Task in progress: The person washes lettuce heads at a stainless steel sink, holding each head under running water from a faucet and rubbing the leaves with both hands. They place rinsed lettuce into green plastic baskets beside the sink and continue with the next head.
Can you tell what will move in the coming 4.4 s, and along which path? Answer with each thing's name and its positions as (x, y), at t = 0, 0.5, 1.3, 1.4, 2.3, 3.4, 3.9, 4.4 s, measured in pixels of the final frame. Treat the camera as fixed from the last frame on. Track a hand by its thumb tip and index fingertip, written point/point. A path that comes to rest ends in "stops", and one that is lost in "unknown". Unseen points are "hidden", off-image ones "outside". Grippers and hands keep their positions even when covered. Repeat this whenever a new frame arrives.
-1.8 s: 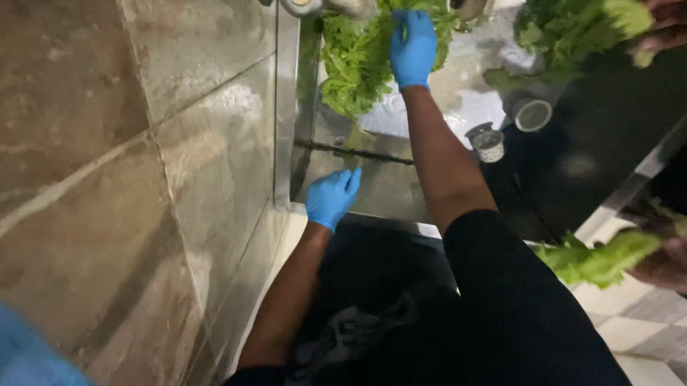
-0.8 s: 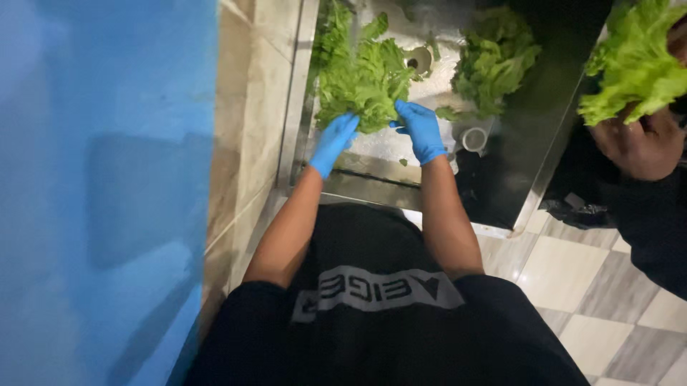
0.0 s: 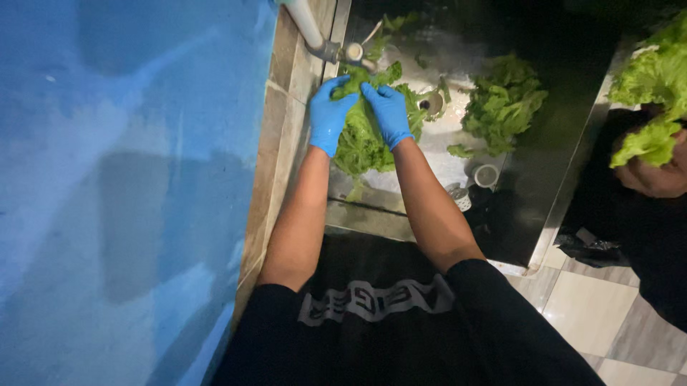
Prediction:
bunch of green lettuce leaves: (360, 90) (366, 76) (382, 72) (389, 74) (385, 77) hidden hidden hidden
left hand: (359, 92)/(349, 74) (358, 65)/(358, 57) (376, 57)/(372, 47) (386, 55)/(379, 43) (377, 82)/(379, 63) (357, 154)/(355, 146) (346, 211)/(343, 215) (346, 226)/(341, 222)
right hand: (361, 79)/(363, 91) (357, 73)/(370, 81) (403, 56)/(401, 48) (406, 73)/(402, 66) (396, 76)/(400, 90) unknown

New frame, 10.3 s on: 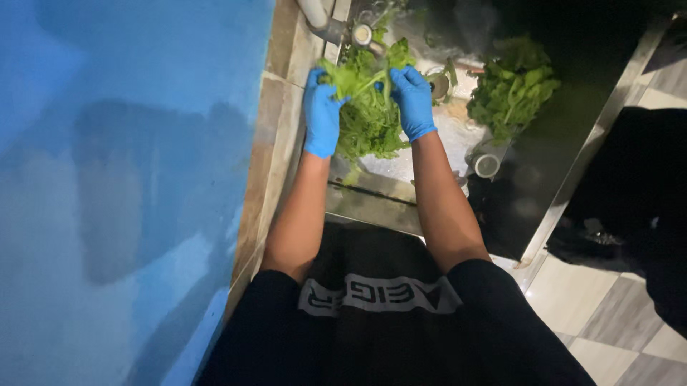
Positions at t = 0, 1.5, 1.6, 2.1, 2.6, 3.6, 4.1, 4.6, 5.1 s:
bunch of green lettuce leaves: (360, 77) (376, 72) (379, 73) (408, 55) (383, 58) (377, 66) hidden hidden hidden
left hand: (331, 88)/(329, 70) (352, 43)/(367, 39) (358, 52)/(368, 45) (377, 53)/(384, 40) (370, 51)/(373, 31) (363, 52)/(364, 47) (356, 115)/(357, 108) (341, 203)/(338, 207) (338, 205)/(336, 209)
right hand: (391, 69)/(394, 75) (399, 74)/(397, 66) (405, 74)/(403, 62) (466, 65)/(466, 59) outside (389, 68)/(399, 26) unknown

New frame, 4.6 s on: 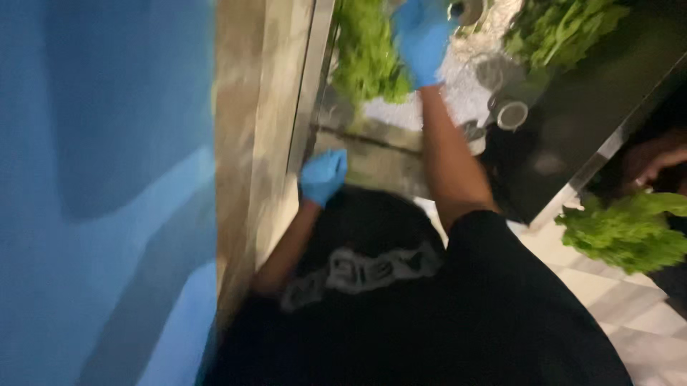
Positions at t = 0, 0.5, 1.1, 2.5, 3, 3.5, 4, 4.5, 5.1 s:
bunch of green lettuce leaves: hidden (385, 16) (426, 33) outside outside hidden hidden hidden hidden
bunch of green lettuce leaves: hidden hidden hidden hidden hidden hidden hidden (400, 28) outside
left hand: (342, 158)/(339, 161) (339, 160)/(336, 164) (416, 30)/(412, 6) outside outside (338, 8)/(373, 4) (365, 147)/(359, 145) (342, 113)/(346, 112) outside
right hand: (404, 7)/outside (358, 25)/(369, 27) (456, 2)/outside outside outside unknown

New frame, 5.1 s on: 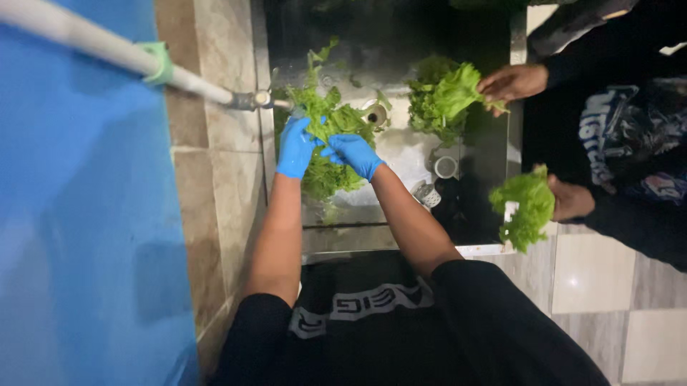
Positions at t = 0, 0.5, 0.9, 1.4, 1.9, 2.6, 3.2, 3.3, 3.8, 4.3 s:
left hand: (305, 113)/(307, 103) (310, 120)/(302, 111) (316, 130)/(308, 115) (317, 233)/(312, 237) (320, 227)/(316, 232) (327, 217)/(318, 220) (326, 219)/(322, 222) (324, 221)/(321, 221) (317, 221)/(313, 232) (324, 221)/(321, 230)
right hand: (325, 134)/(318, 139) (310, 125)/(315, 121) (337, 120)/(343, 120) outside (384, 217)/(388, 218) (430, 209)/(430, 210) (427, 216)/(428, 220) (426, 217)/(430, 222) (405, 230)/(409, 230) (451, 76)/(445, 63)

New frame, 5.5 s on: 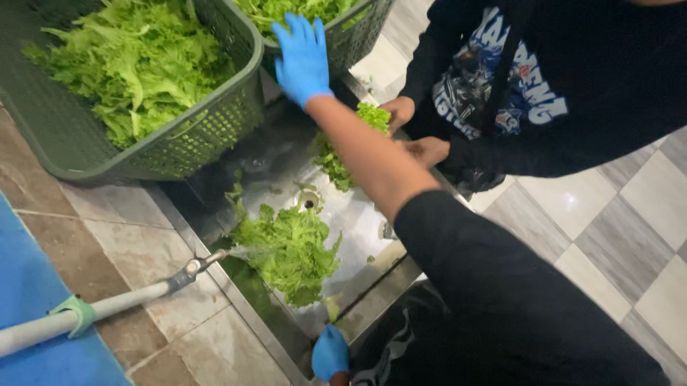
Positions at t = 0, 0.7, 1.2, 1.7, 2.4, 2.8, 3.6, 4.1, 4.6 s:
bunch of green lettuce leaves: hidden hidden hidden hidden (263, 257) (251, 243) (253, 227) (235, 260) (257, 216)
left hand: (330, 321)/(334, 334) (342, 331)/(345, 344) (336, 322)/(340, 337) (334, 326)/(338, 338) (247, 262)/(265, 242) (220, 240)/(220, 233) (218, 247)/(224, 236) (212, 283)/(214, 261) (234, 229)/(233, 221)
right hand: (281, 63)/(277, 28) (384, 236)/(380, 233) unknown

